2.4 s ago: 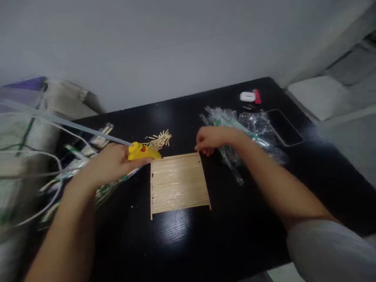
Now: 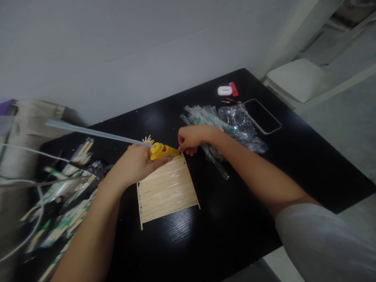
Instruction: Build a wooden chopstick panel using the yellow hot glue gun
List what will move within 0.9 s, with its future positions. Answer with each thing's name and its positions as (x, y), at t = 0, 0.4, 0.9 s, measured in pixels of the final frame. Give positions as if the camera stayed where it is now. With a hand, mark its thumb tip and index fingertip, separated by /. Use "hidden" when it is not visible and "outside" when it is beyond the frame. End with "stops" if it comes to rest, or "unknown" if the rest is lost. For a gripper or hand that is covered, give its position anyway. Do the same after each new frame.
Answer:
yellow hot glue gun: (163, 152) (162, 152) (123, 167)
left hand: (170, 158)/(164, 159) (168, 158)/(162, 160) (126, 177)/(113, 188)

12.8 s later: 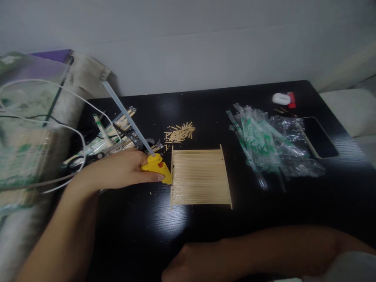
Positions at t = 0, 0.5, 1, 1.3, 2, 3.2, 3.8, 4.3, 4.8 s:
yellow hot glue gun: (157, 167) (157, 168) (158, 167) (157, 165) (157, 166) (154, 156) stops
left hand: (160, 178)/(145, 182) (161, 180)/(144, 181) (160, 178)/(144, 181) (161, 176)/(143, 180) (159, 179)/(144, 181) (159, 165)/(137, 172) (160, 164)/(137, 172) (160, 165)/(140, 171) (161, 164)/(137, 171)

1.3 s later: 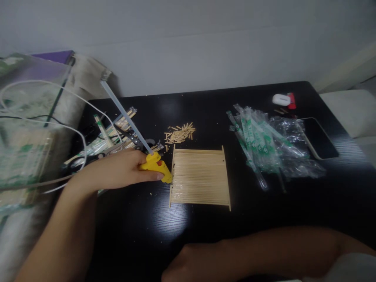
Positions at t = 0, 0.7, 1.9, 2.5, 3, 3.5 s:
yellow hot glue gun: (157, 166) (157, 167) (154, 156) stops
left hand: (161, 177)/(143, 181) (160, 179)/(144, 182) (160, 166)/(137, 172) (160, 165)/(138, 172) (160, 165)/(141, 172) (162, 165)/(137, 171)

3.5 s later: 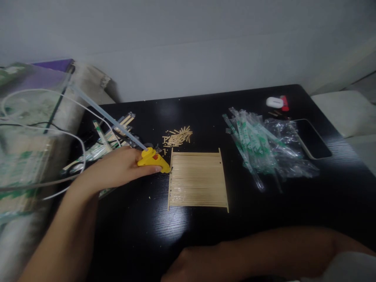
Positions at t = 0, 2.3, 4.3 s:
yellow hot glue gun: (153, 160) (156, 172) (152, 149)
left hand: (160, 168)/(136, 175) (157, 184)/(145, 187) (158, 158)/(141, 165)

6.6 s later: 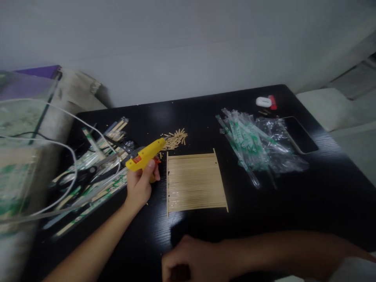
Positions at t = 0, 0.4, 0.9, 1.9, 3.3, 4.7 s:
yellow hot glue gun: (146, 155) (142, 154) (144, 153) (144, 154) (138, 152) (141, 153)
wooden chopstick panel: (194, 182) (194, 182) (193, 182) (196, 184) (197, 200) (199, 189)
left hand: (153, 160)/(158, 163) (150, 157)/(156, 162) (151, 158)/(156, 165) (151, 157)/(156, 166) (145, 154)/(151, 162) (148, 155)/(154, 166)

